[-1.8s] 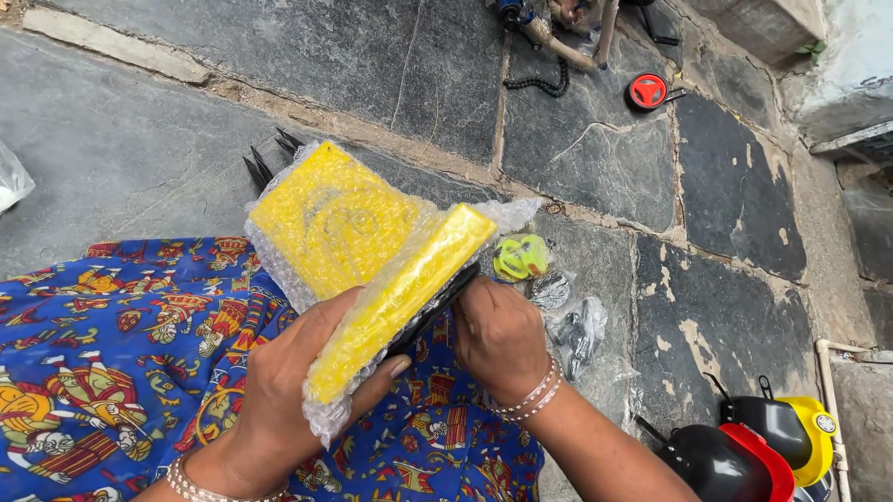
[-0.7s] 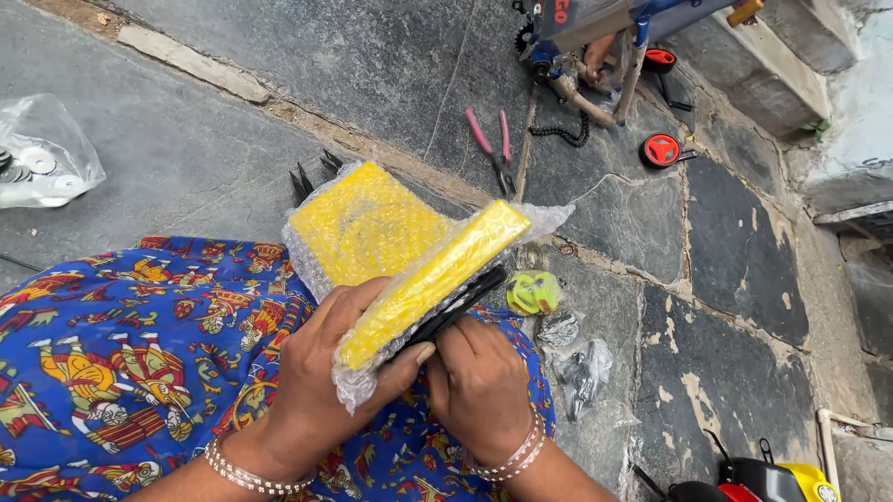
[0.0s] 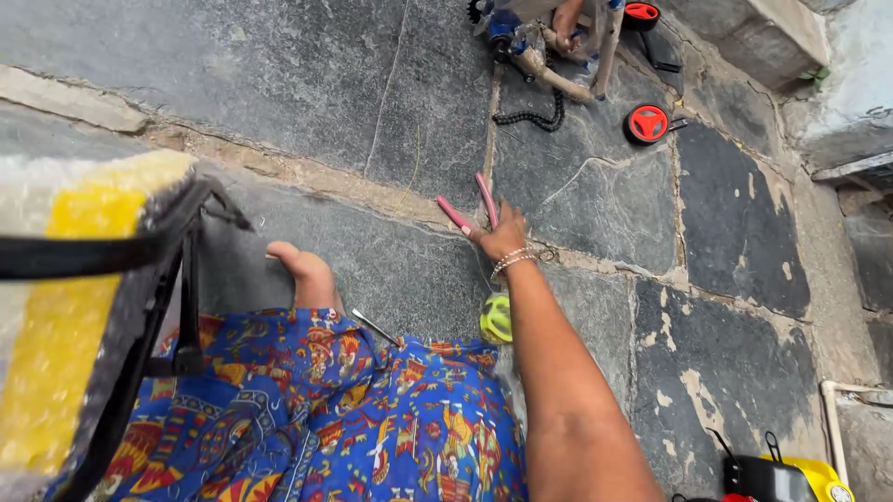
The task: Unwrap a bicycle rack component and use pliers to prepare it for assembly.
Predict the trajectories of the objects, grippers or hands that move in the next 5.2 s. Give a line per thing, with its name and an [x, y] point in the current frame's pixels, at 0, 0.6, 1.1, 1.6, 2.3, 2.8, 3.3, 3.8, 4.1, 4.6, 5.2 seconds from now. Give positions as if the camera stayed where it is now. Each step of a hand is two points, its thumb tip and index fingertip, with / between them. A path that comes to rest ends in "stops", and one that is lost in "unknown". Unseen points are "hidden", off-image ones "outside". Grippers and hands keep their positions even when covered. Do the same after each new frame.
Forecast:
bubble-wrapped yellow and black bicycle rack: hidden hidden outside [134, 378] [185, 382] [195, 401] [182, 411] [203, 428] [211, 420] [167, 415] [180, 430]
pink-handled pliers: [479, 220] [460, 235] [455, 218] [545, 310] outside outside outside outside outside outside outside
right hand: [471, 226]/[504, 199] [464, 286]/[450, 262] [456, 255]/[478, 235] [563, 355]/[548, 343] outside outside/[519, 492] outside/[517, 493] outside outside outside outside

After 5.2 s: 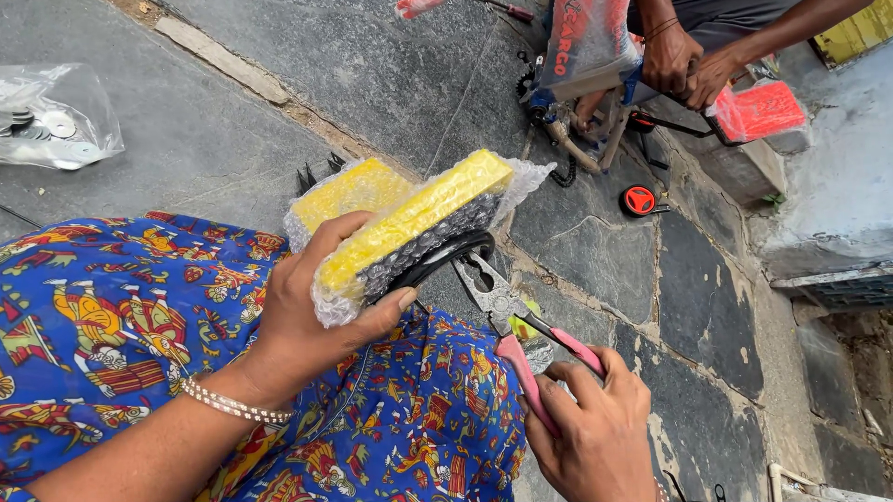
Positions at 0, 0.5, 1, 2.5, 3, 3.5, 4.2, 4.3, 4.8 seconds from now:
pink-handled pliers: [513, 321] [514, 325] [514, 350] [516, 328] [515, 326] [512, 343] [474, 378] [471, 374] [465, 373]
left hand: [411, 298]/[375, 217] [411, 298]/[385, 228] [401, 272]/[376, 222] [402, 273]/[376, 222] [406, 273]/[377, 220] [406, 285]/[386, 232] stops
right hand: [533, 413]/[537, 383] [554, 416]/[540, 419] [504, 456]/[502, 436] [545, 411]/[549, 381] [539, 405]/[543, 384] [544, 444]/[538, 433] [483, 471]/[494, 446] [486, 467]/[495, 441] [481, 466]/[485, 432]

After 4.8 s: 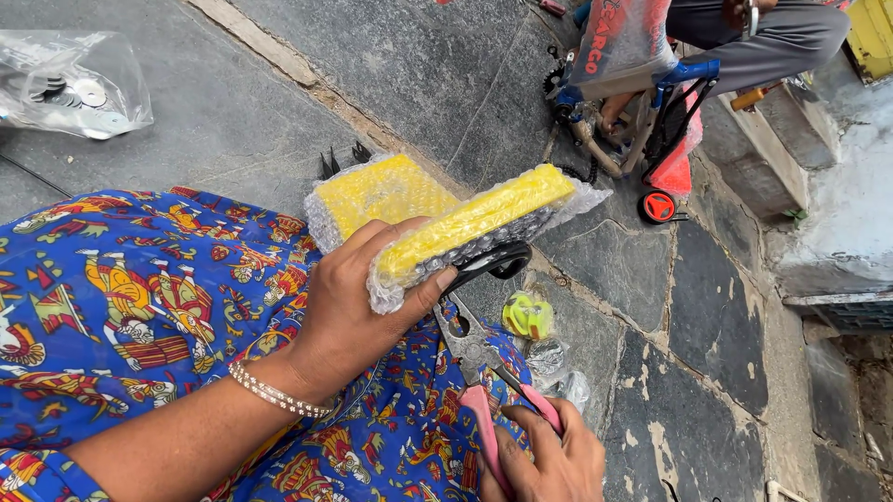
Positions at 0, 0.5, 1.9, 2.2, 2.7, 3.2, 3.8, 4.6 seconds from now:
pink-handled pliers: [481, 370] [477, 386] [460, 394] [487, 379] [488, 367] [478, 381] [496, 375] [477, 374]
right hand: [491, 463]/[498, 430] [480, 496]/[490, 468] [474, 474]/[479, 439] [486, 473]/[491, 448] [498, 446]/[507, 407] [545, 483]/[503, 479] [514, 464]/[517, 434] [481, 471]/[480, 439]

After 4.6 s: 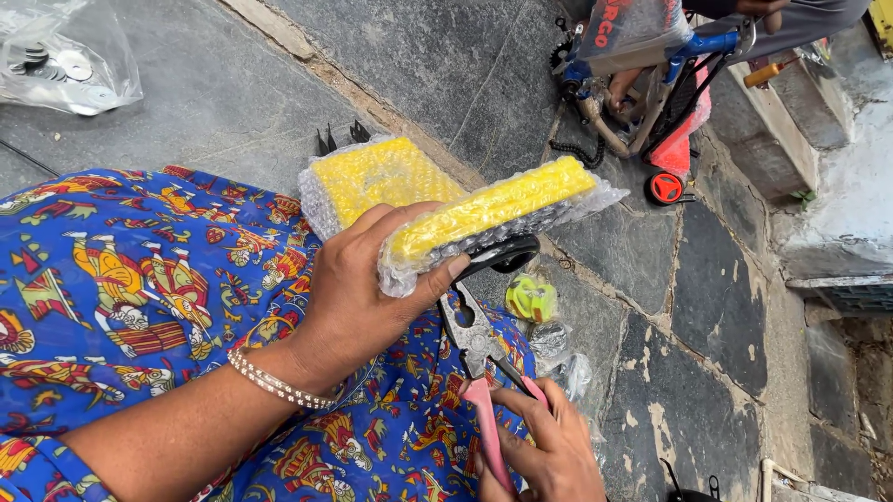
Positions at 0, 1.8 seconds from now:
bubble-wrapped yellow and black bicycle rack: [460, 216] [363, 190]
pink-handled pliers: [481, 363] [464, 94]
left hand: [460, 267]/[438, 208] [286, 207]/[239, 139]
right hand: [485, 459]/[484, 428] [439, 186]/[445, 161]

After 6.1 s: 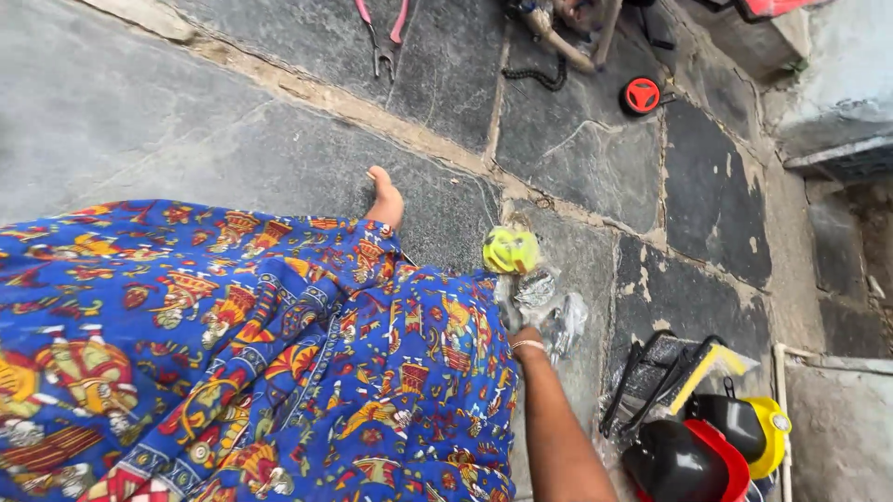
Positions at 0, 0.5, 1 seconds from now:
clear plastic bag of bolts: [565, 325] [532, 311] [529, 306]
right hand: [503, 326]/[520, 326] [534, 319]/[528, 317] [547, 321]/[542, 316]

